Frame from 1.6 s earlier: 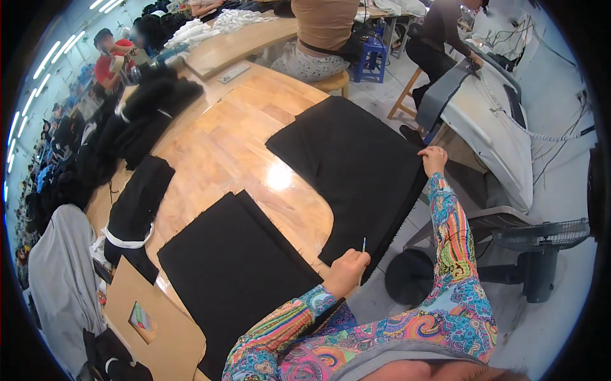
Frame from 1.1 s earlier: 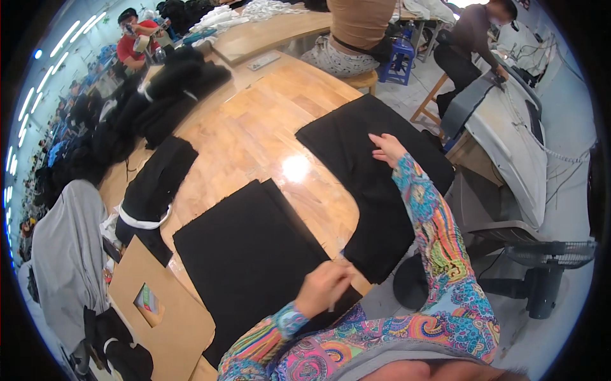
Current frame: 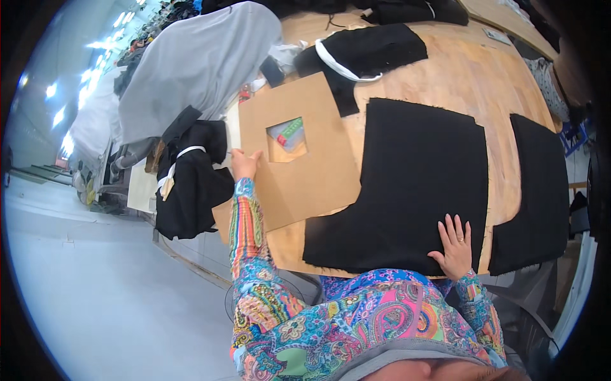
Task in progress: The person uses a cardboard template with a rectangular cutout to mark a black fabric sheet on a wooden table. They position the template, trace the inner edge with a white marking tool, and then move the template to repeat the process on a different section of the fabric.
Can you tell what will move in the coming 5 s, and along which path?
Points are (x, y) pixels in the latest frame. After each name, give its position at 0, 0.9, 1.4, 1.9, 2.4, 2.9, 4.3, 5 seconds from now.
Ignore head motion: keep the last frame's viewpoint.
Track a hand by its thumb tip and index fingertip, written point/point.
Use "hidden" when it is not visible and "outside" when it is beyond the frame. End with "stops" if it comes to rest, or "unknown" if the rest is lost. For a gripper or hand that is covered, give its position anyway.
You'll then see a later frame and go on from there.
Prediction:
brown cardboard template with cutout: (296, 157) (348, 136) (429, 199) (424, 194) (432, 193) (435, 197) (433, 200) (430, 199)
left hand: (258, 152)/(241, 152) (226, 125)/(219, 119) (354, 160)/(349, 155) (357, 156)/(353, 151) (413, 126)/(415, 114) (458, 121)/(458, 116) stops
right hand: (429, 255)/(443, 223) (469, 244)/(475, 223) (465, 262)/(472, 248) (419, 279)/(433, 251) (422, 272)/(433, 250) (425, 268)/(430, 253) (424, 270)/(433, 261) (427, 269)/(434, 262)

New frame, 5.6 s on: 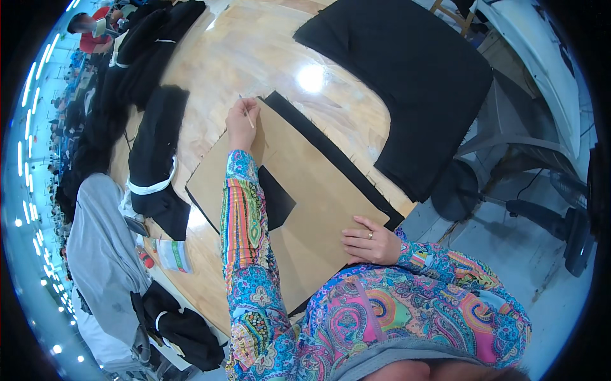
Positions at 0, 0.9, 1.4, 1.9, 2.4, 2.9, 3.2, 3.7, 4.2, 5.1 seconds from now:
brown cardboard template with cutout: (291, 211) (291, 209) (278, 219) (276, 233) stops
thin white marking pen: (246, 111) (246, 108) (241, 102) (246, 179) (253, 176) (248, 175) (239, 183) (257, 174) (272, 185) (285, 206)
left hand: (256, 107)/(253, 103) (259, 105)/(255, 102) (251, 104)/(247, 99) (260, 171)/(260, 167) (263, 167)/(261, 165) (262, 166)/(261, 166) (258, 170)/(257, 170) (263, 167)/(261, 166) (277, 182)/(277, 181) (292, 204)/(292, 202)
right hand: (351, 261)/(348, 248) (346, 235)/(338, 212) (305, 173)/(284, 157) (300, 174)/(280, 161) (299, 174)/(280, 159) (298, 174)/(279, 159) stops

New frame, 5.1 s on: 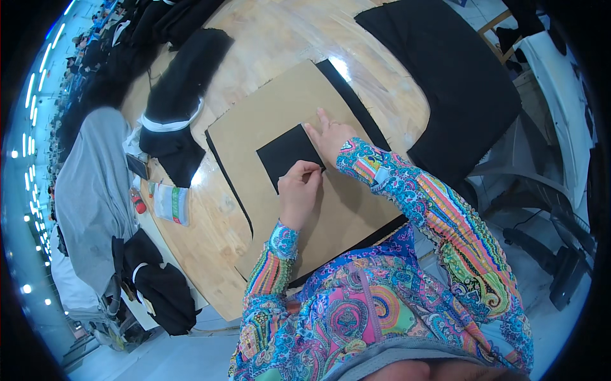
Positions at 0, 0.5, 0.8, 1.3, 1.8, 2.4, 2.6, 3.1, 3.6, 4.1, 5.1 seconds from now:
thin white marking pen: (309, 172) (313, 175) (299, 187) (293, 194) (286, 195) (266, 199) (265, 197) (245, 157) (259, 184) (270, 201) (246, 157)
left hand: (318, 171)/(317, 170) (320, 173)/(319, 171) (305, 187)/(306, 185) (299, 192)/(299, 191) (298, 191)/(299, 189) (275, 194)/(274, 193) (274, 192)/(274, 192) (253, 151)/(252, 152) (268, 179)/(266, 178) (275, 197)/(274, 195) (256, 151)/(254, 152)
right hand: (327, 142)/(307, 124) (329, 143)/(308, 125) (331, 146)/(310, 125) (336, 150)/(311, 124) (355, 170)/(311, 123) stops

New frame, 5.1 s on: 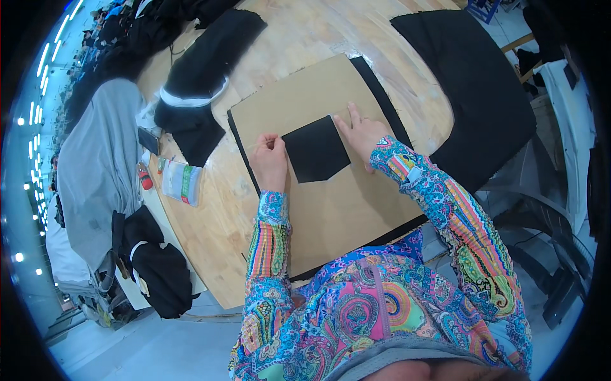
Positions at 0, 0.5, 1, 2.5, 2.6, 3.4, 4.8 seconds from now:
brown cardboard template with cutout: (323, 184) (323, 184) (323, 184) (324, 183) (325, 180) (310, 182) (204, 207)
thin white marking pen: (267, 142) (267, 142) (299, 120) hidden hidden (243, 203) hidden
left hand: (279, 137)/(276, 137) (275, 138)/(273, 138) (319, 118)/(318, 118) (270, 199)/(272, 195) (268, 202)/(268, 198) (247, 201)/(245, 198) (274, 221)/(271, 219)
right hand: (378, 168)/(339, 116) (377, 169)/(339, 116) (359, 143)/(337, 117) (372, 164)/(349, 116) (373, 160)/(360, 111) (395, 177)/(383, 163) (460, 105)/(472, 93)

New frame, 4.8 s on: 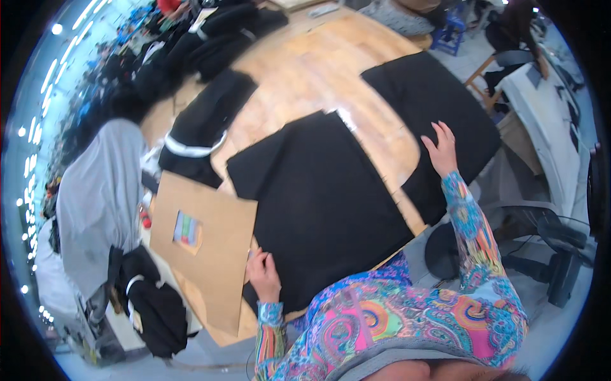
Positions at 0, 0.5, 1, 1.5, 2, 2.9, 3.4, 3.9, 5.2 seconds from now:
thin white marking pen: hidden (272, 270) (285, 247) (363, 237) (313, 222) (314, 261) (312, 268) (230, 266) (429, 187)
black fabric panel: (315, 210) (315, 210) (315, 210) (302, 209) (314, 211) (309, 209) (306, 206) (342, 251) (444, 123)
left hand: (269, 256)/(266, 255) (270, 256)/(266, 256) (306, 258)/(302, 256) (366, 251)/(362, 249) (328, 233)/(319, 233) (330, 259)/(315, 255) (327, 269)/(314, 264) (262, 280)/(246, 280) (427, 190)/(431, 190)
right hand: (426, 139)/(435, 126) (390, 92)/(397, 81) (364, 164)/(357, 145) (399, 209)/(397, 204) (358, 217)/(344, 216) (335, 223)/(325, 202) (338, 213)/(326, 209) (521, 196)/(508, 191) (493, 122)/(489, 115)

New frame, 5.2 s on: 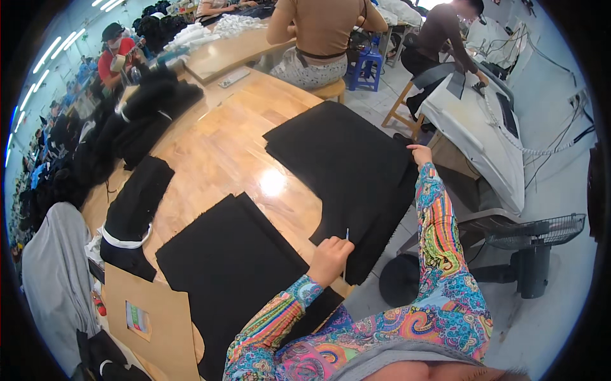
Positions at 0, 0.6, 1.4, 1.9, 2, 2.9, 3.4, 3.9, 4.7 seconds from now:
brown cardboard template with cutout: (153, 329) (153, 329) (153, 329) (153, 329) (153, 329) (156, 327) (148, 330) (147, 347) (236, 303)
thin white marking pen: (347, 248) (248, 303) hidden hidden hidden hidden hidden hidden hidden
left hand: (346, 251)/(349, 250) (255, 300)/(257, 298) (150, 346)/(141, 350) (146, 346)/(138, 349) (145, 345)/(138, 348) (141, 346)/(138, 349) (139, 342)/(140, 345) (135, 347)/(137, 348) (180, 298)/(173, 299)
right hand: (412, 151)/(406, 146) (407, 167)/(409, 152) (304, 337)/(292, 319) (252, 318)/(246, 292) (236, 308)/(231, 281) (184, 292)/(187, 273) (188, 301)/(177, 294) (209, 313)/(196, 311) (330, 299)/(325, 286)

